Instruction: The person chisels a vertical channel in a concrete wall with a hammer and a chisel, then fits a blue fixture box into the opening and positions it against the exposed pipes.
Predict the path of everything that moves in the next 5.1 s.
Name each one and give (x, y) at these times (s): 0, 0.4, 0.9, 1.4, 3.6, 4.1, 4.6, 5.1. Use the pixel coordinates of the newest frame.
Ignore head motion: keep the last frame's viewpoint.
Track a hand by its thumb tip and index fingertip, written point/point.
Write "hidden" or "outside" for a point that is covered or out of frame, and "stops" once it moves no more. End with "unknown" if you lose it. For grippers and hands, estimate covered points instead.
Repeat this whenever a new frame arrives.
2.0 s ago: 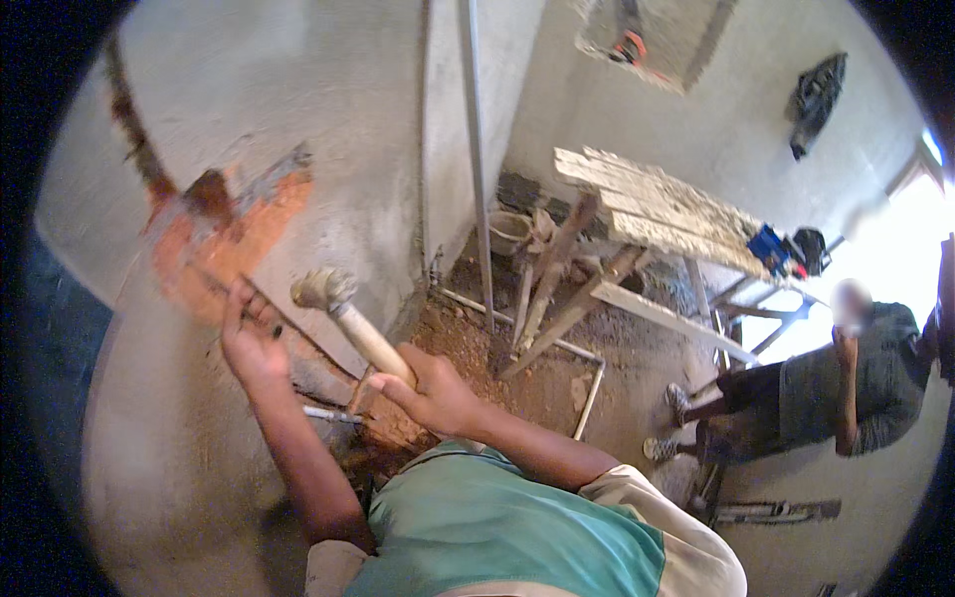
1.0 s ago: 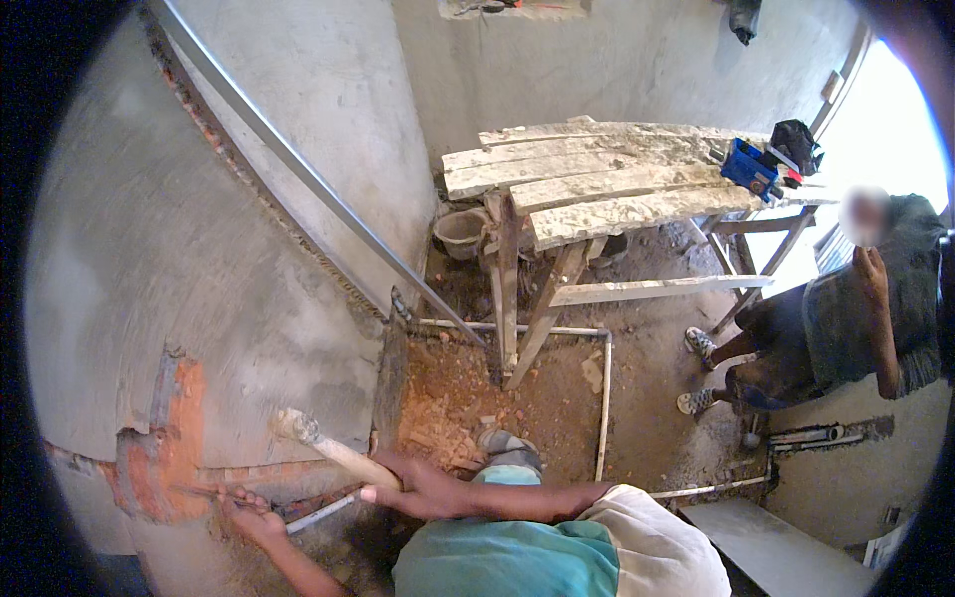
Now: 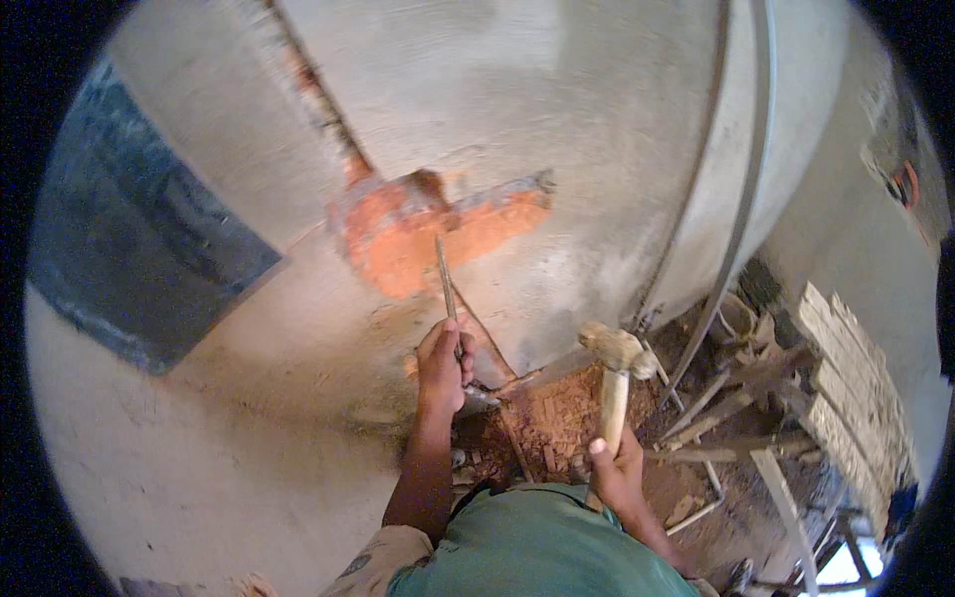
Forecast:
wooden-handled hammer: (615, 388) (622, 395) (661, 435) outside (611, 461) (595, 561) (560, 535) (543, 410)
steel chisel: (448, 296) (463, 304) (471, 294) (462, 287) (452, 282) (446, 283) (451, 281) (457, 269)
left hand: (451, 324)/(462, 320) (465, 320)/(482, 312) (473, 302)/(494, 298) (466, 294)/(483, 292) (454, 276)/(469, 280) (452, 282)/(462, 290) (456, 277)/(469, 283) (459, 259)/(470, 272)
right hand: (594, 441)/(593, 432) (598, 449)/(596, 440) (597, 495)/(612, 451) (525, 579)/(560, 511) (540, 507)/(559, 468) (507, 532)/(533, 485) (483, 480)/(505, 448) (508, 436)/(529, 412)

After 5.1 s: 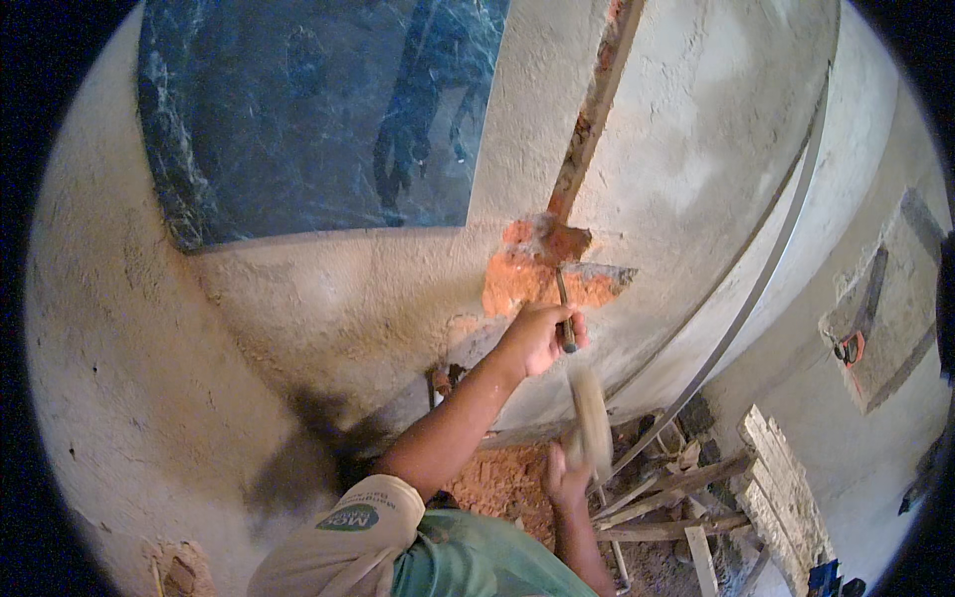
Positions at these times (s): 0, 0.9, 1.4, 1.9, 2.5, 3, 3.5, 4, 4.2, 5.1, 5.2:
wooden-handled hammer: (586, 433) (572, 401) (569, 401) (581, 450) (571, 441) (558, 424) (554, 479) (572, 433) (587, 476) (588, 438) (574, 400)
steel chisel: (566, 307) (551, 309) (545, 302) (534, 310) (536, 294) (543, 294) (533, 290) (547, 280) (556, 284) stops
left hand: (570, 301)/(575, 313) (561, 303)/(568, 309) (557, 299)/(566, 306) (532, 315)/(542, 318) (537, 290)/(544, 300) (543, 299)/(556, 305) (530, 293)/(536, 304) (549, 281)/(554, 295) (560, 280)/(565, 294) (562, 275)/(567, 286) (558, 272)/(564, 281)
right hand: (553, 449)/(569, 435) (556, 426)/(561, 421) (548, 438)/(558, 437) (542, 479)/(557, 466) (533, 452)/(553, 440) (534, 459)/(547, 453) (528, 472)/(556, 456) (545, 446)/(560, 438) (556, 451)/(564, 438) (563, 436)/(568, 435) (554, 429)/(572, 420)

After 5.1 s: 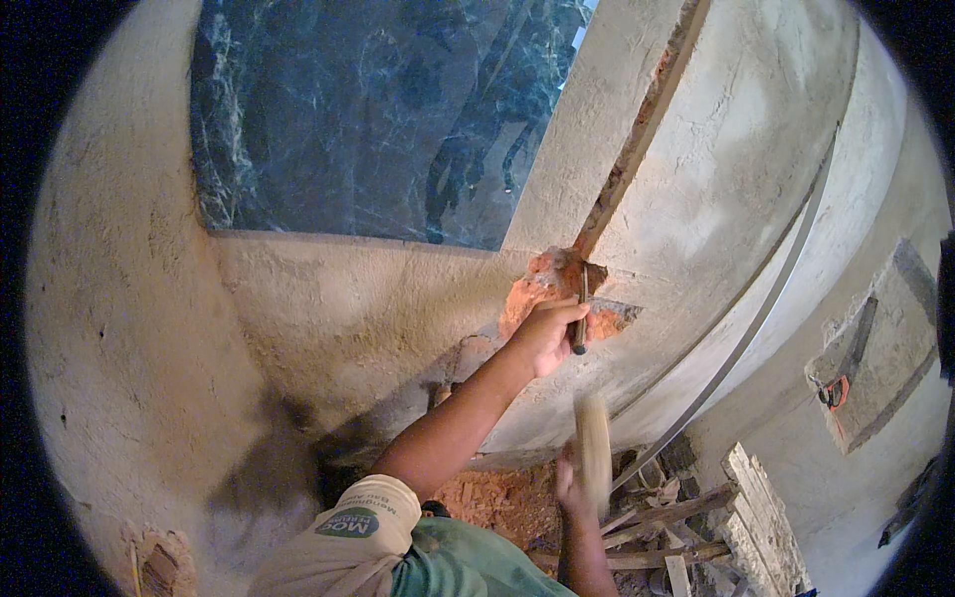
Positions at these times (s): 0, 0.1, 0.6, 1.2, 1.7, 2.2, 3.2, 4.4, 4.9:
wooden-handled hammer: (589, 460) (582, 423) (628, 462) (622, 444) (607, 406) (665, 480) (627, 409) (612, 542) (594, 511)
left hand: (583, 305)/(586, 316) (579, 302)/(583, 311) (586, 303)/(592, 312) (592, 304)/(598, 311) (593, 300)/(601, 304) (594, 318)/(602, 314) (591, 282)/(597, 283) (574, 322)/(581, 321) (586, 314)/(594, 317)
right hand: (566, 457)/(571, 456) (561, 448)/(578, 442) (584, 469)/(592, 449) (592, 438)/(594, 427) (581, 442)/(588, 437) (624, 499)/(624, 479) (607, 440)/(604, 442) (579, 528)/(593, 492) (562, 470)/(568, 447)

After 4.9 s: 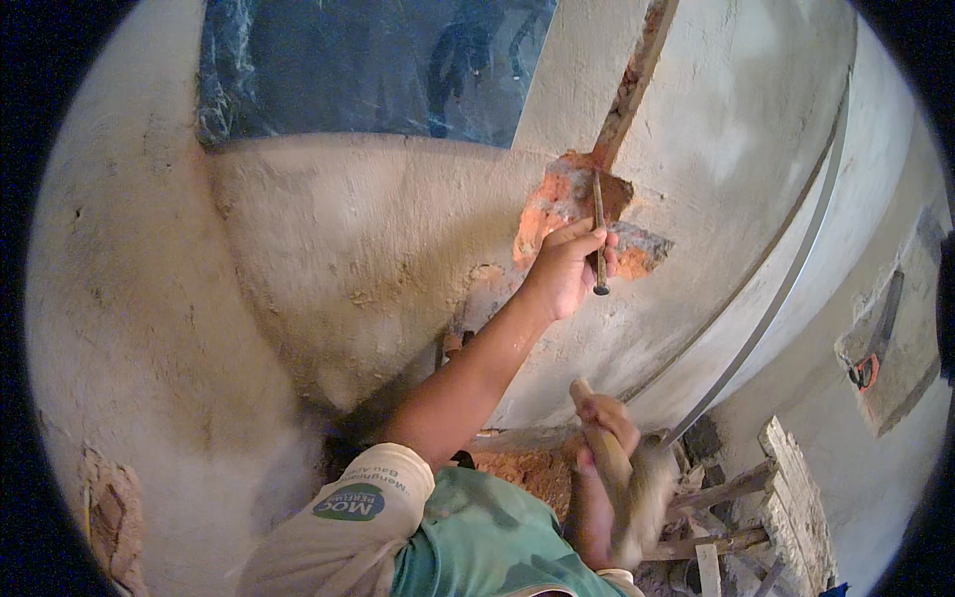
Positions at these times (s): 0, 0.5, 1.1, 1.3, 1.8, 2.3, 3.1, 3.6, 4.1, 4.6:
wooden-handled hammer: (622, 478) (606, 345) (679, 394) (635, 405) (614, 341) (680, 374) (682, 335) (643, 396) (722, 475) (694, 478)
steel chisel: (600, 231) (595, 209) (584, 228) (599, 218) (593, 219) (602, 213) (611, 209) (593, 260) (605, 236) (598, 228)
left hand: (605, 227)/(614, 232) (597, 218)/(606, 223) (585, 230)/(595, 235) (601, 213)/(611, 220) (597, 218)/(607, 224) (608, 208)/(616, 213) (615, 192)/(621, 197) (605, 254)/(612, 261) (609, 231)/(618, 242) (602, 226)/(615, 231)
right hand: (583, 425)/(589, 400) (581, 374)/(590, 375) (624, 397)/(620, 394) (592, 375)/(599, 361) (593, 365)/(595, 368) (631, 388)/(623, 386) (654, 366)/(636, 377) (615, 425)/(610, 423) (668, 493)/(665, 455) (620, 452)/(622, 413)

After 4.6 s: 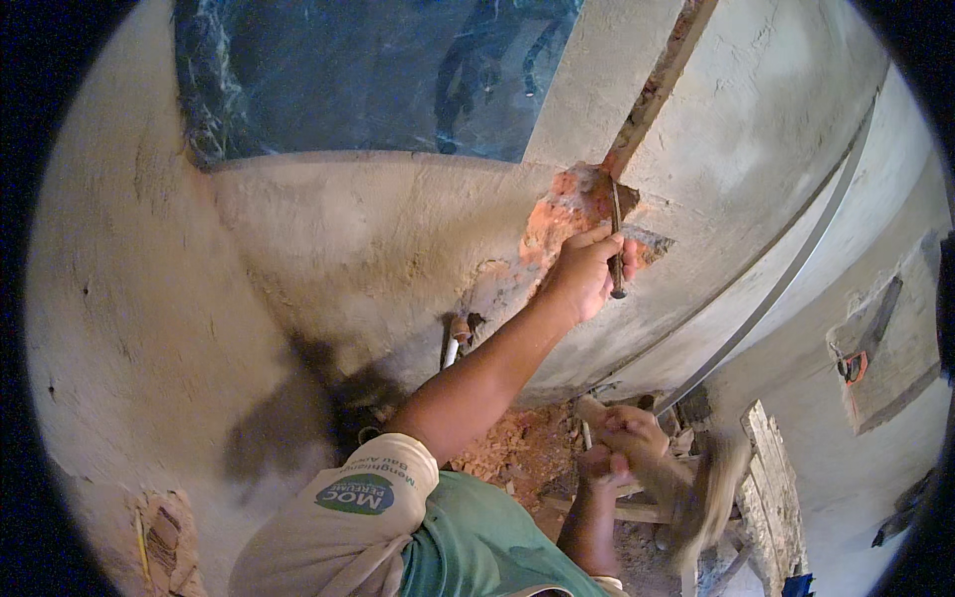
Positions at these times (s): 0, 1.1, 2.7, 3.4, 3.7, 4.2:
wooden-handled hammer: (671, 485) (617, 376) (792, 347) (701, 296) (834, 332) (706, 317)
steel chisel: (616, 239) (615, 250) (623, 229) (615, 198) (626, 212) (628, 209)
left hand: (620, 238)/(632, 243) (623, 257)/(628, 262) (630, 226)/(637, 225) (624, 192)/(634, 191) (633, 204)/(642, 208) (634, 193)/(644, 196)
right hand: (614, 458)/(620, 419) (590, 397)/(598, 387) (774, 377)/(747, 358) (693, 340)/(688, 351) (809, 366)/(781, 339) (691, 349)/(683, 359)

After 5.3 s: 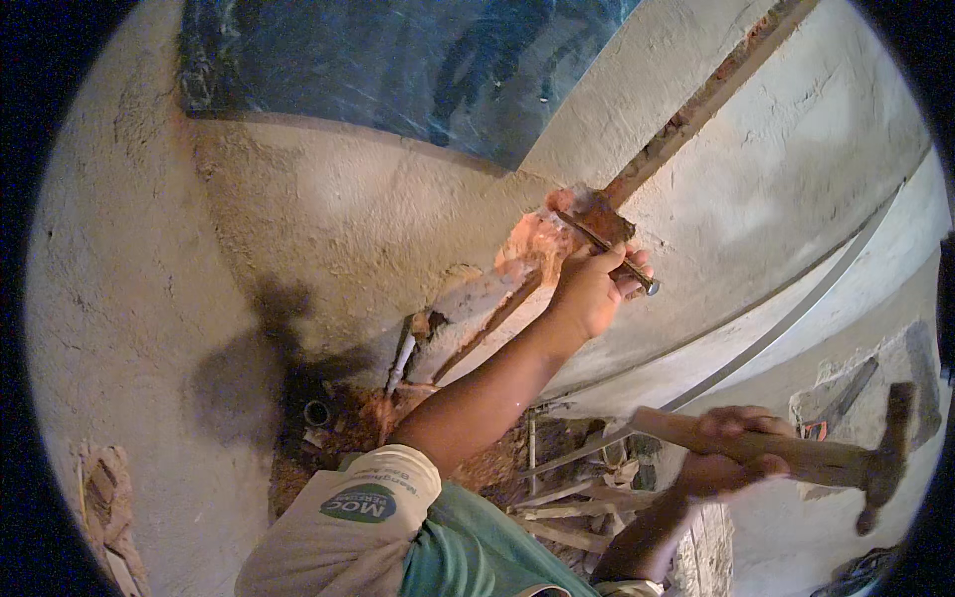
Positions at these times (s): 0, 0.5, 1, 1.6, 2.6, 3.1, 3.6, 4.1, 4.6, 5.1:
wooden-handled hammer: (813, 460) (781, 417) (721, 401) (754, 398) (722, 403) (668, 333) (823, 421) (816, 360) (664, 378) (583, 396)
steel chisel: (610, 251) (603, 242) (612, 272) (613, 254) (603, 255) (599, 246) (579, 245) (586, 238) (573, 294) (554, 293)
left hand: (622, 247)/(627, 245) (623, 237)/(629, 237) (628, 275)/(631, 277) (629, 249)/(633, 246) (616, 250)/(621, 249) (611, 246)/(617, 242) (600, 244)/(607, 241) (595, 227)/(601, 222) (590, 296)/(594, 292) (563, 296)/(566, 297)
right hand: (756, 447)/(728, 413) (737, 401)/(706, 385) (688, 433)/(669, 430) (724, 421)/(692, 410) (657, 403)/(647, 408) (648, 383)/(644, 390) (804, 446)/(771, 404) (775, 382)/(738, 365) (634, 416)/(626, 413) (574, 431)/(570, 425)

